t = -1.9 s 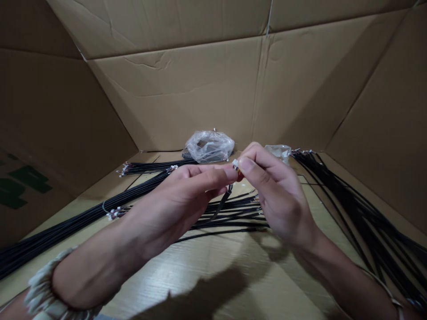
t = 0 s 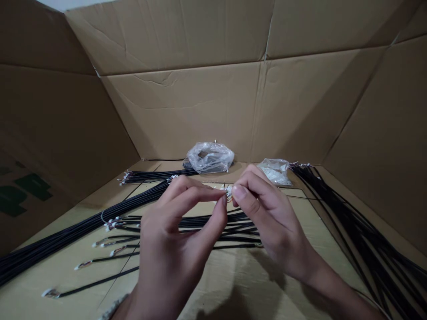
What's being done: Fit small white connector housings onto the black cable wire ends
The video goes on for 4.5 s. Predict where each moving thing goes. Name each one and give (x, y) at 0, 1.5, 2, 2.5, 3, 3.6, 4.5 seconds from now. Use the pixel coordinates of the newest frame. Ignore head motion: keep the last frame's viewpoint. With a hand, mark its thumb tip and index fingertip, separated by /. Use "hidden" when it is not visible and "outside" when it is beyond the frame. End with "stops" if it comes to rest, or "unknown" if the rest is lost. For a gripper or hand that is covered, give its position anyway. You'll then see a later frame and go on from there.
small white connector housing: (230, 189) (223, 194) (224, 192) (220, 199) (223, 198) stops
black cable with colored wire ends: (226, 202) (220, 203) (224, 203) (216, 217) (223, 208) (224, 210) (224, 206)
left hand: (223, 198)/(229, 203) (216, 199)/(220, 204) (224, 196)/(223, 203) (224, 198)/(226, 209) (227, 197)/(222, 209) (219, 201)/(221, 207) (219, 203)/(224, 207)
right hand: (233, 182)/(241, 212) (223, 190)/(231, 212) (223, 185)/(230, 207) (220, 192)/(228, 216) (222, 191)/(230, 215) (217, 190)/(227, 215) (220, 190)/(232, 214)

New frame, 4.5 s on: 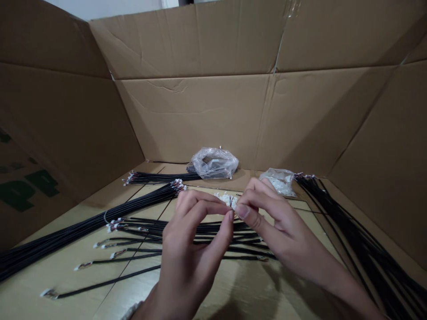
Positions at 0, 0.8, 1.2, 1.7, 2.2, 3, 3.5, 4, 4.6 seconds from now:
small white connector housing: (235, 209) (259, 211) (266, 215) (254, 227) (253, 222) (260, 212) (262, 219) (262, 209) (266, 202)
black cable with colored wire ends: (234, 219) (259, 226) (260, 225) (248, 237) (248, 234) (254, 226) (257, 240) (254, 222) (255, 203)
left hand: (228, 215)/(234, 221) (240, 224)/(268, 232) (242, 217)/(256, 222) (241, 229)/(243, 239) (247, 225)/(245, 233) (255, 214)/(257, 225) (263, 224)/(255, 238) (259, 222)/(254, 230) (263, 205)/(249, 222)
right hand: (231, 203)/(241, 227) (252, 205)/(268, 237) (257, 214)/(269, 234) (247, 221)/(255, 244) (249, 216)/(253, 238) (252, 218)/(266, 227) (256, 220)/(269, 230) (258, 204)/(270, 223) (265, 201)/(272, 221)

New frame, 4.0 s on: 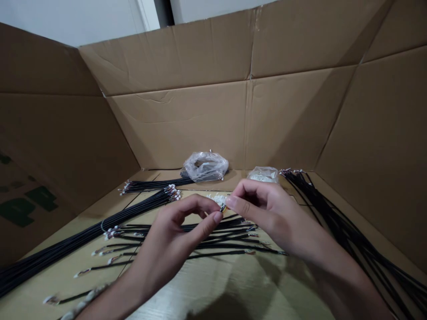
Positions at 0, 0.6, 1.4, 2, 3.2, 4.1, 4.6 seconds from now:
small white connector housing: (225, 202) (227, 196) (225, 196) (224, 201) (229, 193) (230, 198) (230, 201)
black cable with colored wire ends: (220, 213) (218, 198) (220, 202) (219, 208) (198, 205) (205, 205) (194, 207)
left hand: (224, 213)/(221, 220) (223, 198)/(217, 214) (230, 198)/(224, 212) (233, 207)/(230, 219) (230, 195)/(226, 202) (227, 199)/(226, 210) (230, 206)/(227, 211)
right hand: (222, 198)/(232, 213) (224, 195)/(232, 211) (221, 194)/(230, 219) (220, 201)/(235, 229) (226, 191)/(238, 219) (222, 199)/(242, 225) (225, 201)/(234, 225)

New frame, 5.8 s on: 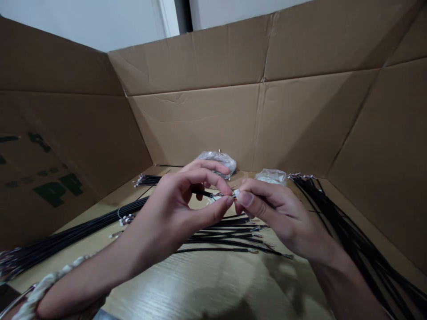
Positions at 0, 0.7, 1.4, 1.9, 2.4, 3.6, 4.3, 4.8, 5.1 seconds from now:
small white connector housing: (237, 193) (236, 196) (235, 192) (233, 195) (236, 195) (232, 207) (228, 214) (226, 212) (226, 208)
black cable with colored wire ends: (205, 194) (207, 195) (203, 192) (205, 199) (198, 188) (196, 208) (190, 213) (193, 210) (197, 211)
left hand: (232, 198)/(231, 204) (229, 199)/(232, 207) (227, 197)/(228, 201) (220, 199)/(224, 211) (220, 200)/(230, 210) (227, 198)/(226, 223) (229, 209)/(224, 224) (227, 208)/(226, 230) (221, 209)/(228, 227)
right hand: (233, 192)/(240, 219) (231, 195)/(246, 221) (230, 192)/(234, 216) (228, 195)/(243, 223) (230, 195)/(248, 223) (223, 209)/(239, 234) (222, 214)/(232, 234) (221, 209)/(235, 233) (220, 202)/(232, 228)

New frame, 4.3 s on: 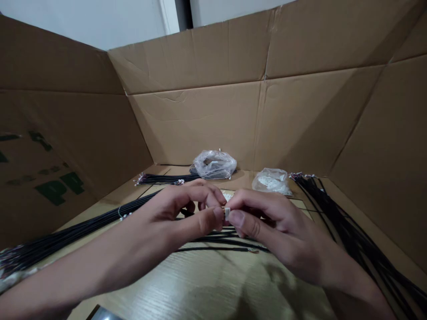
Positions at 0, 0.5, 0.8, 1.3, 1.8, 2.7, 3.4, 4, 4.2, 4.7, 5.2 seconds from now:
small white connector housing: (228, 214) (226, 212) (226, 208) (227, 208) (226, 212) (224, 220) (221, 229) (221, 220) (221, 215) (223, 205) (224, 205)
black cable with colored wire ends: (188, 212) (192, 210) (196, 210) (194, 208) (189, 208) (214, 218) (212, 227) (194, 213) (181, 217) (189, 206) (194, 210)
left hand: (228, 209)/(223, 224) (227, 208)/(225, 230) (221, 208)/(227, 227) (225, 203)/(227, 222) (220, 207)/(222, 224) (215, 209)/(221, 230) (215, 224)/(212, 242) (223, 216)/(218, 225) (219, 209)/(218, 215) (215, 202)/(214, 212) (201, 209)/(211, 211)
right hand: (221, 213)/(232, 235) (220, 209)/(235, 233) (219, 201)/(231, 228) (221, 204)/(232, 228) (219, 211)/(233, 236) (218, 217)/(235, 241) (215, 228)/(218, 256) (216, 216)/(223, 242) (217, 212)/(223, 236) (217, 201)/(224, 223) (217, 202)/(227, 226)

